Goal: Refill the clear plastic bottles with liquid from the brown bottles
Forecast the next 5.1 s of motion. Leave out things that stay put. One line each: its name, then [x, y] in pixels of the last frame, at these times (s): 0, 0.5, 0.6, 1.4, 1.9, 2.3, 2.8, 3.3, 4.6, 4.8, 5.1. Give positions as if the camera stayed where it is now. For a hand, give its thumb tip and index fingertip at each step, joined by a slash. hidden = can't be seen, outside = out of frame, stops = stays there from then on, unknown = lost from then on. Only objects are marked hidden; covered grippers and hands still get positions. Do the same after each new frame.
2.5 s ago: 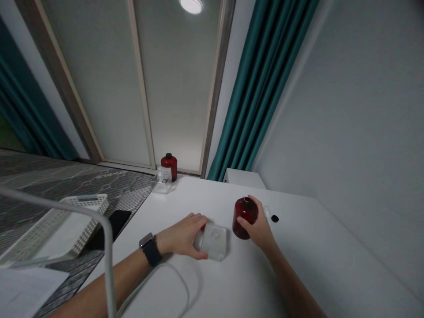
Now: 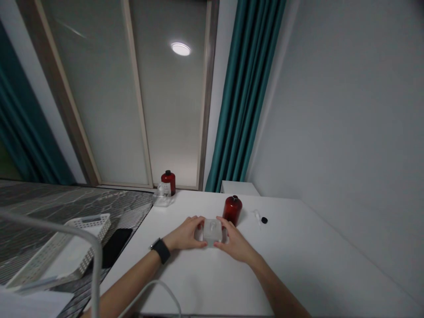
white pump top: [256, 215] [256, 215] [256, 215] [256, 213] [257, 212] [257, 209] [230, 204] [218, 213] [215, 222] stops
left hand: [206, 245]/[207, 228] [208, 241]/[209, 216] [208, 239]/[210, 217] [206, 236]/[210, 218] [206, 235]/[209, 218] [206, 236]/[210, 219] [207, 239]/[211, 219] stops
right hand: [216, 244]/[216, 217] [216, 244]/[218, 217] [217, 244]/[220, 217] [256, 211]/[256, 206] [255, 214]/[254, 209] [259, 207]/[257, 203] [232, 207]/[230, 198] [221, 216]/[219, 208] [219, 220]/[216, 212] [220, 220]/[217, 211] [221, 226]/[217, 211]

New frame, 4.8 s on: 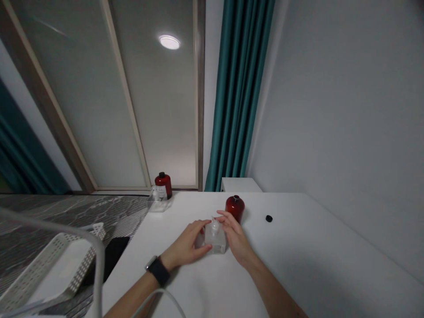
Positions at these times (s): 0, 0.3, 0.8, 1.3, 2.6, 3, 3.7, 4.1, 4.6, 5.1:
right hand: [221, 224]/[217, 214] [222, 230]/[217, 213] [222, 235]/[216, 213] [222, 235]/[217, 210] [220, 232]/[217, 212] [216, 228]/[215, 215] [214, 233]/[214, 216] [215, 232]/[214, 214] [215, 230]/[215, 221] [218, 231]/[210, 221]

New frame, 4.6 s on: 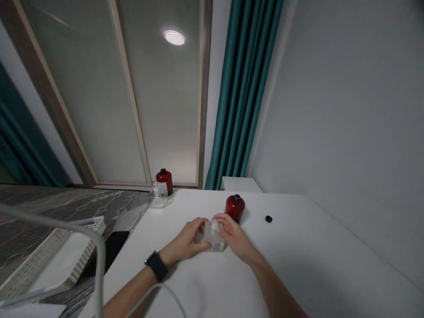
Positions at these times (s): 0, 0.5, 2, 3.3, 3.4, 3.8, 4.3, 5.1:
clear square plastic bottle: [213, 237] [213, 237] [211, 238] [214, 243] [214, 243] [213, 237] [217, 241] [266, 195]
white pump top: [215, 225] [215, 226] [215, 226] [216, 235] [216, 235] [214, 231] [218, 232] [272, 191]
left hand: [210, 246]/[210, 224] [210, 246]/[210, 223] [217, 251]/[207, 233] [218, 258]/[212, 218] [218, 258]/[213, 218] [216, 252]/[211, 217] [214, 259]/[214, 221] [234, 210]/[231, 190]
right hand: [215, 228]/[214, 219] [217, 230]/[210, 219] [212, 229]/[211, 224] [214, 240]/[212, 231] [215, 240]/[212, 230] [209, 247]/[208, 224] [216, 241]/[214, 234] [268, 194]/[265, 193]

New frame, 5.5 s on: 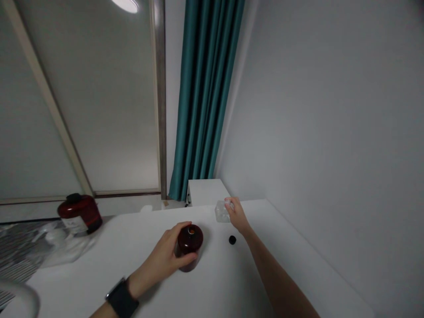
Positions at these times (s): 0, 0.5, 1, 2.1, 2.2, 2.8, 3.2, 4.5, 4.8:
clear square plastic bottle: [223, 212] [215, 207] stops
white pump top: [227, 205] [219, 200] stops
black bottle cap: [232, 239] [232, 239] [232, 239] [232, 239] [230, 239] [195, 230] [193, 232] stops
left hand: [191, 252]/[190, 224] [192, 256]/[190, 225] [192, 256]/[191, 225] [193, 254]/[191, 226] [193, 254]/[191, 225] [194, 256]/[191, 226] [195, 254]/[189, 230] [195, 256]/[192, 230] [194, 261]/[190, 229]
right hand: [227, 203]/[224, 201] [217, 200]/[216, 195] [217, 216]/[220, 198] [228, 242]/[228, 237] [227, 243]/[226, 240] [196, 232]/[194, 228] [194, 234]/[190, 231] [196, 239]/[194, 220] [196, 239]/[196, 218]

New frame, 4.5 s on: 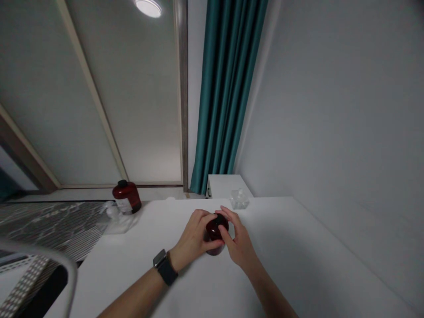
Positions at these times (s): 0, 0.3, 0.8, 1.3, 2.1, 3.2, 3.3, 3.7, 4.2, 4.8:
brown bottle: [215, 233] [214, 232] [210, 232] [188, 241] [166, 240] [189, 202] stops
black bottle cap: [221, 220] [219, 220] [220, 223] [197, 238] [167, 229] [188, 189] stops
clear square pump bottle: [118, 220] [118, 220] [118, 220] [118, 220] [118, 220] [118, 220] [118, 220] [118, 220] [113, 222] [107, 224]
left hand: [221, 241]/[219, 217] [220, 245]/[216, 216] [215, 247]/[216, 218] [190, 256]/[193, 224] [172, 255]/[164, 226] [164, 255]/[170, 247] [163, 254]/[168, 248] [136, 234]/[134, 237] [122, 225]/[95, 216] [116, 226]/[95, 217]
right hand: [222, 226]/[220, 209] [222, 226]/[222, 206] [222, 227]/[214, 215] [202, 237]/[194, 229] [169, 247]/[173, 214] [193, 200]/[201, 185] [202, 197]/[206, 188] [161, 218]/[159, 216] [123, 202]/[138, 186] [124, 201]/[135, 189]

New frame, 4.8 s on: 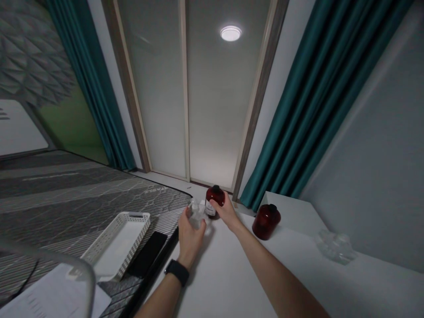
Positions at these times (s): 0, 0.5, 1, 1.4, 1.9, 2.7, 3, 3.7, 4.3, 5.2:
brown bottle with white label: [214, 203] [252, 248] [297, 307] [301, 317] outside outside outside outside outside outside
clear square pump bottle: [198, 216] [224, 232] [244, 253] [263, 294] stops
black bottle cap: [216, 188] [259, 228] [309, 284] [318, 304] outside outside outside outside outside [217, 248]
left hand: [201, 219]/[190, 206] [227, 240]/[217, 219] [240, 262]/[232, 232] [267, 300]/[280, 287] [311, 315]/[314, 316] [298, 316]/[298, 293] outside/[309, 304] [300, 307]/[296, 290] [280, 300]/[285, 288] [214, 243]/[218, 232]
right hand: [210, 200]/[216, 190] [254, 244]/[251, 226] [304, 305]/[288, 266] outside/[292, 277] outside/[282, 288] outside/[284, 292] outside/[285, 290] outside/[284, 288] outside/[283, 288] outside/[279, 278]

